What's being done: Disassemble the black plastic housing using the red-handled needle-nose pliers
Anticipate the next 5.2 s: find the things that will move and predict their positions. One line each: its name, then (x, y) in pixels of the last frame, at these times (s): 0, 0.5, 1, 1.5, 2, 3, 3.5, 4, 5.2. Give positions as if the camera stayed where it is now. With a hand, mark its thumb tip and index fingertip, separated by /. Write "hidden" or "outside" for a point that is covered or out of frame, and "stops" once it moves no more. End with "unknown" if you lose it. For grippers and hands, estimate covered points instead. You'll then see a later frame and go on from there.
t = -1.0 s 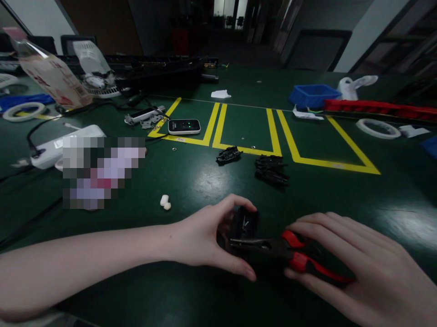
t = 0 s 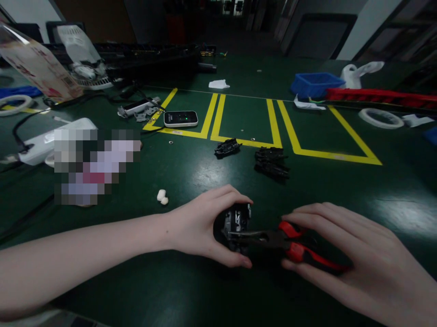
black plastic housing: (234, 227) (232, 223) (232, 223) (230, 213) (229, 213) (226, 213) (228, 222) (229, 221) (229, 219)
red-handled needle-nose pliers: (285, 240) (291, 239) (293, 239) (286, 233) (285, 233) (288, 226) (289, 236) (288, 239) (294, 237)
left hand: (247, 265)/(256, 206) (246, 258)/(253, 203) (252, 263)/(254, 200) (256, 253)/(251, 189) (256, 251)/(248, 190) (254, 250)/(244, 190) (254, 260)/(243, 208) (256, 265)/(243, 205) (250, 250)/(242, 215)
right hand: (288, 255)/(283, 225) (295, 256)/(289, 224) (296, 254)/(291, 221) (285, 256)/(285, 229) (283, 250)/(287, 223) (298, 234)/(284, 207) (299, 243)/(288, 224) (298, 246)/(284, 224) (301, 244)/(290, 227)

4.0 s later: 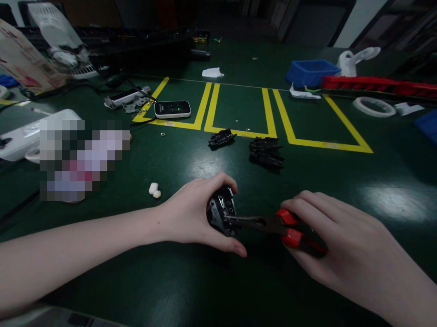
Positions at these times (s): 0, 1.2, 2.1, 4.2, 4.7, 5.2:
black plastic housing: (223, 211) (222, 209) (226, 197) (217, 190) (217, 190) (219, 193)
red-handled needle-nose pliers: (281, 226) (287, 224) (284, 220) hidden hidden (339, 169)
left hand: (249, 253)/(237, 195) (243, 239)/(236, 204) (241, 233)/(231, 174) (239, 229)/(233, 172) (236, 228)/(233, 171) (242, 233)/(237, 159)

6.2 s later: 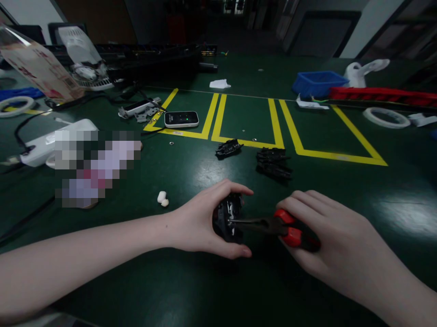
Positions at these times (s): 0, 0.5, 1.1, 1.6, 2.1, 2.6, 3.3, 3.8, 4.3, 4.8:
black plastic housing: (228, 217) (227, 216) (228, 218) (227, 215) (226, 218) (224, 213) (223, 205) (222, 206) (219, 207) (220, 210)
red-handled needle-nose pliers: (280, 226) (281, 227) (278, 230) (276, 226) (277, 228) (272, 225) (280, 221) (279, 215) (270, 216) (272, 216)
left hand: (252, 260)/(253, 195) (252, 256)/(252, 196) (256, 262)/(252, 197) (253, 246)/(252, 199) (255, 254)/(249, 212) (251, 238)/(243, 205) (249, 228)/(243, 189) (236, 220)/(242, 189) (237, 229)/(230, 203) (242, 239)/(240, 208)
right hand: (291, 230)/(278, 217) (295, 231)/(279, 216) (298, 233)/(279, 218) (286, 231)/(276, 219) (292, 233)/(276, 219) (281, 230)/(274, 222) (292, 229)/(284, 216) (291, 224)/(282, 210) (284, 223)/(276, 210) (282, 224)/(276, 214)

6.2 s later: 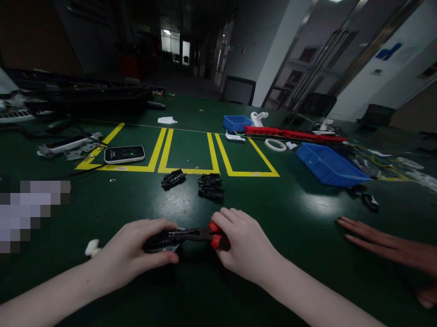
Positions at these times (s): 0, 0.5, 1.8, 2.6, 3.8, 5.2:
left hand: (176, 250)/(180, 233) (176, 250)/(180, 233) (181, 251)/(182, 233) (181, 257)/(185, 233) (181, 253)/(184, 232) (181, 260)/(187, 234)

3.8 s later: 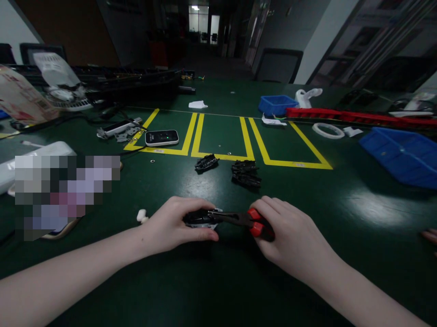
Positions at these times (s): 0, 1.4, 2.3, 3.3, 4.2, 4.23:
black plastic housing: (201, 218) (202, 222) (208, 207) (206, 220) stops
red-handled needle-nose pliers: (248, 221) (248, 223) (252, 217) (257, 218) (248, 228) (248, 228)
left hand: (219, 237)/(220, 217) (219, 244)/(223, 220) (217, 224)/(209, 189) (224, 247)/(219, 200) (226, 251)/(225, 198) (226, 251)/(225, 198)

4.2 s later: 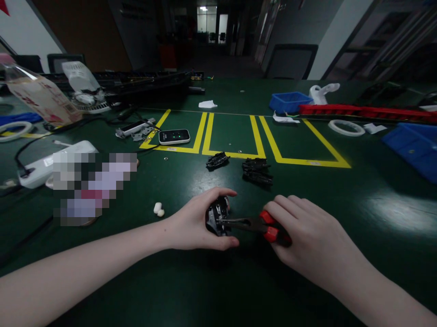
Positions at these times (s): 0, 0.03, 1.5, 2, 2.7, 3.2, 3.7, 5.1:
black plastic housing: (218, 216) (218, 216) (214, 208) (213, 209) (211, 205) (216, 213) stops
red-handled needle-nose pliers: (261, 225) (261, 225) hidden hidden (272, 200) (264, 217) (268, 220) (265, 223)
left hand: (240, 245)/(238, 195) (240, 245)/(238, 195) (236, 234)/(231, 188) (233, 237)/(229, 187) (229, 232)/(221, 178) (234, 246)/(232, 192) (235, 245)/(231, 192) (239, 249)/(234, 190)

